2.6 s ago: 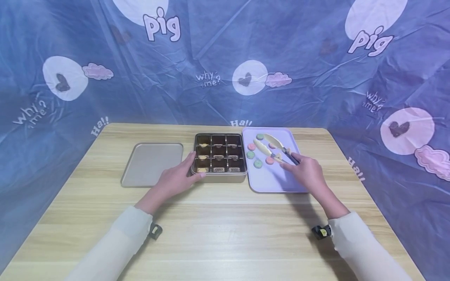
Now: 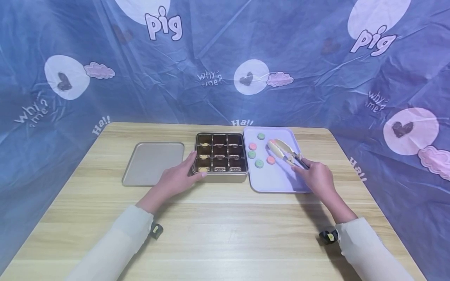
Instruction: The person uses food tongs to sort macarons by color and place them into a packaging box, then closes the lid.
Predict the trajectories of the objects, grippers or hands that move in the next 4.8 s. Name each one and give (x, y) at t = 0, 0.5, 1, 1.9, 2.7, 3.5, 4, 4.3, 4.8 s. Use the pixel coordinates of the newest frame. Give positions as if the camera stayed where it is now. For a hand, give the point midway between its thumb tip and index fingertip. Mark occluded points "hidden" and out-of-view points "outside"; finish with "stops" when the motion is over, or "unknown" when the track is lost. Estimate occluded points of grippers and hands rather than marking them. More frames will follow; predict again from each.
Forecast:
cream food tongs with black handles: (290, 156) (281, 154) (268, 159) (249, 174) (251, 174) (280, 170) (291, 172) stops
pink macaron: (271, 144) (262, 141) (246, 144) (224, 161) (220, 170) stops
right hand: (304, 164) (297, 165) (284, 168) (267, 183) (267, 184) (296, 179) (306, 181) stops

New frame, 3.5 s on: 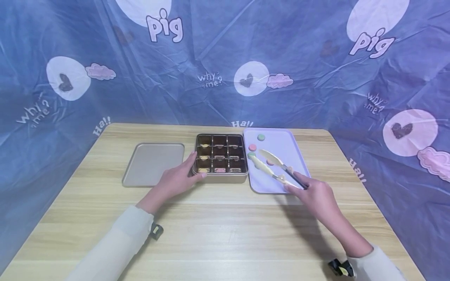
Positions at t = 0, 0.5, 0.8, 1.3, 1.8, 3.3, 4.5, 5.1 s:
cream food tongs with black handles: (280, 171) (291, 173) (292, 174) (292, 175) (292, 176) (268, 161) (245, 163) (249, 162)
pink macaron: (271, 162) (271, 162) (271, 162) (271, 161) (272, 161) (246, 146) (220, 158) (220, 158)
right hand: (296, 180) (306, 182) (308, 184) (307, 185) (306, 185) (284, 169) (258, 169) (263, 168)

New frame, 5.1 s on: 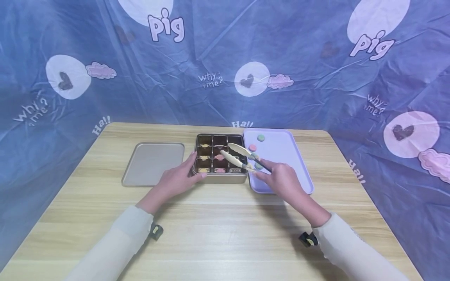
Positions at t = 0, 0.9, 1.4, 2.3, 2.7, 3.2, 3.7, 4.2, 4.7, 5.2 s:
cream food tongs with black handles: (248, 161) (272, 151) (274, 156) (273, 157) (273, 157) (272, 157) (274, 157) (273, 152) (258, 148) (244, 150)
pink macaron: (252, 148) (252, 148) (252, 148) (254, 147) (255, 146) (255, 146) (255, 146) (255, 140) (239, 136) (224, 138)
right hand: (262, 167) (285, 159) (286, 162) (287, 163) (286, 163) (285, 163) (286, 164) (286, 160) (271, 155) (255, 154)

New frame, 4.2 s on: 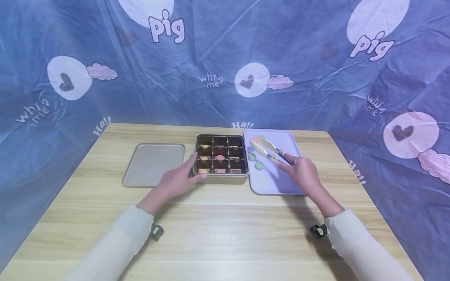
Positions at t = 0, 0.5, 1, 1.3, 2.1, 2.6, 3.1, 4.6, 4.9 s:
cream food tongs with black handles: (274, 152) (258, 149) (244, 150) (241, 150) (245, 150) (258, 146) (268, 144) (275, 148) (275, 148)
pink macaron: (255, 140) (239, 137) (224, 138) (221, 141) (220, 146) stops
right hand: (287, 160) (271, 155) (255, 155) (253, 155) (257, 156) (271, 152) (280, 150) (287, 154) (287, 155)

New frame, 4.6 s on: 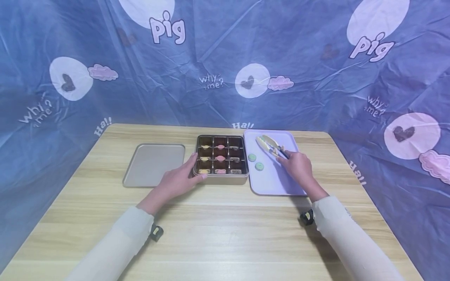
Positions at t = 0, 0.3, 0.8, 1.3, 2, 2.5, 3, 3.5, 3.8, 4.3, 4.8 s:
cream food tongs with black handles: (275, 148) (275, 148) (275, 150) (280, 155) (281, 159) (280, 158) (280, 159) (274, 163) (272, 166) (268, 170) (268, 171)
green macaron: (261, 139) (261, 139) (261, 140) (264, 145) (264, 147) (264, 146) (259, 145) (249, 152) (245, 155) (241, 161) (237, 171)
right hand: (287, 155) (287, 155) (287, 156) (292, 161) (293, 166) (294, 165) (294, 166) (291, 171) (288, 174) (286, 177) (285, 178)

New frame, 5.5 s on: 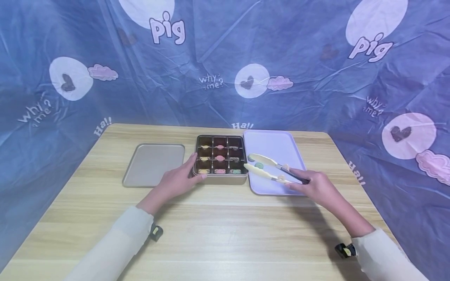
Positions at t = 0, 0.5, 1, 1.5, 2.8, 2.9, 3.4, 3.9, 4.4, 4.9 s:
cream food tongs with black handles: (279, 172) (285, 172) (285, 175) (285, 175) (282, 167) (280, 165) (270, 159) (264, 159) (268, 158) (278, 158)
green macaron: (259, 165) (259, 165) (259, 165) (260, 165) (254, 157) (254, 155) (243, 149) (238, 150) (235, 159) (235, 159)
right hand: (294, 178) (300, 179) (300, 181) (300, 181) (299, 175) (297, 173) (286, 166) (280, 165) (283, 164) (292, 164)

